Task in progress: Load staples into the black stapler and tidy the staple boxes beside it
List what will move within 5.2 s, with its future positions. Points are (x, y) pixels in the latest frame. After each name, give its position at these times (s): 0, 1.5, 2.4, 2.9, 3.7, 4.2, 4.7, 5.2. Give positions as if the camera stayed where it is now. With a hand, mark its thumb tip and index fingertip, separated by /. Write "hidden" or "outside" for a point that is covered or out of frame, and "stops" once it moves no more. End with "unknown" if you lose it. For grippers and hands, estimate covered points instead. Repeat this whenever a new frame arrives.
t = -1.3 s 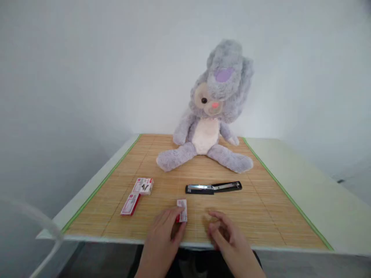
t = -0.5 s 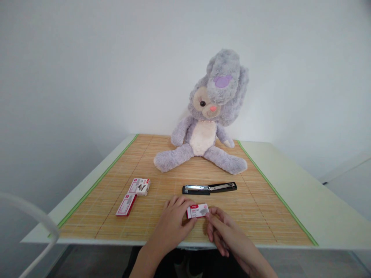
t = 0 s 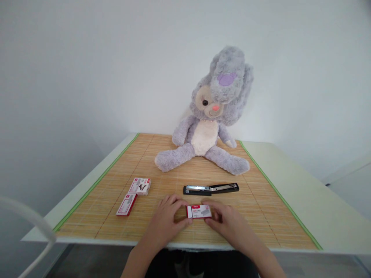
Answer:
black stapler: (211, 189) (211, 189) (211, 189) (211, 189) (213, 200) stops
silver strip of staples: hidden (203, 208) (202, 211) (202, 213) (200, 199) (199, 199) (198, 199) hidden
left hand: (189, 221)/(190, 209) (187, 219)/(187, 208) (198, 226)/(200, 211) (188, 196)/(187, 185) (190, 209)/(191, 200) stops
right hand: (210, 220)/(204, 204) (208, 211)/(207, 213) (208, 224)/(206, 222) (200, 216)/(196, 215) (203, 202)/(199, 197) (208, 206)/(205, 202) (208, 206)/(204, 197) (243, 201)/(238, 191)

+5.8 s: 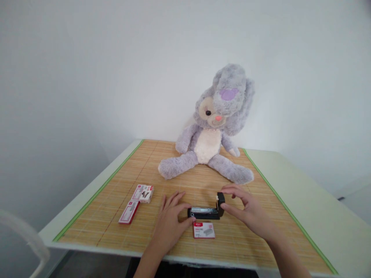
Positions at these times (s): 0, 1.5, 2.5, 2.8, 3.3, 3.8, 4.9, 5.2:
black stapler: (212, 210) (221, 212) (212, 216) stops
red and white staple box: (203, 230) (201, 227) (200, 223) stops
white staple box with red border: (139, 192) (139, 192) (139, 192) (139, 192) (139, 192) (139, 192) (173, 203) (182, 206)
left hand: (193, 219)/(193, 208) (200, 237)/(210, 214) (209, 244)/(204, 217) (212, 246)/(207, 217) (199, 226)/(193, 201) (136, 195)/(133, 191) unknown
right hand: (224, 204)/(221, 193) (219, 212)/(220, 208) (217, 241)/(211, 219) (217, 240)/(211, 220) (230, 226)/(226, 207) (242, 223)/(235, 211) (261, 216)/(247, 209) (259, 218)/(247, 210)

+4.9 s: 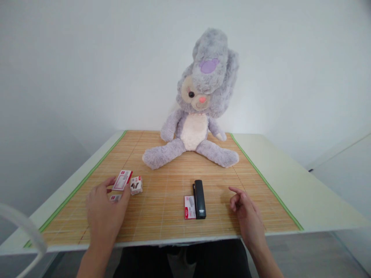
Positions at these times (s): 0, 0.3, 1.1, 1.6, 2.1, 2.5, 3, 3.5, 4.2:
white staple box with red border: (158, 192) (168, 194) (188, 207) (190, 205) (190, 206) (190, 206) (190, 206) hidden hidden
white staple box with red border: (115, 199) (115, 199) (115, 199) (115, 199) (115, 199) (111, 207) (169, 205) (189, 205) (190, 204)
right hand: (243, 194)/(232, 189) (242, 196)/(232, 190) (217, 206)/(214, 196) (208, 219)/(204, 210) (207, 218)/(204, 208) stops

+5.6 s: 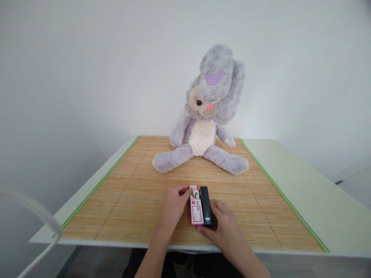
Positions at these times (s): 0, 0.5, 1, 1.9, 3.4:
black stapler: (206, 205) (206, 206) (209, 205) (256, 195) (257, 195)
white staple box with red border: (197, 212) (197, 212) (200, 210) (251, 201) (252, 201)
small white box with clip picture: (195, 192) (195, 193) (198, 194) (241, 187) (241, 185)
left hand: (192, 188)/(192, 187) (189, 192)/(191, 192) (203, 211)/(195, 196) (259, 209)/(238, 189) (220, 205)/(220, 188)
right hand: (202, 227)/(203, 208) (203, 230)/(202, 206) (209, 227)/(206, 214) (259, 215)/(258, 212) (272, 212)/(269, 192)

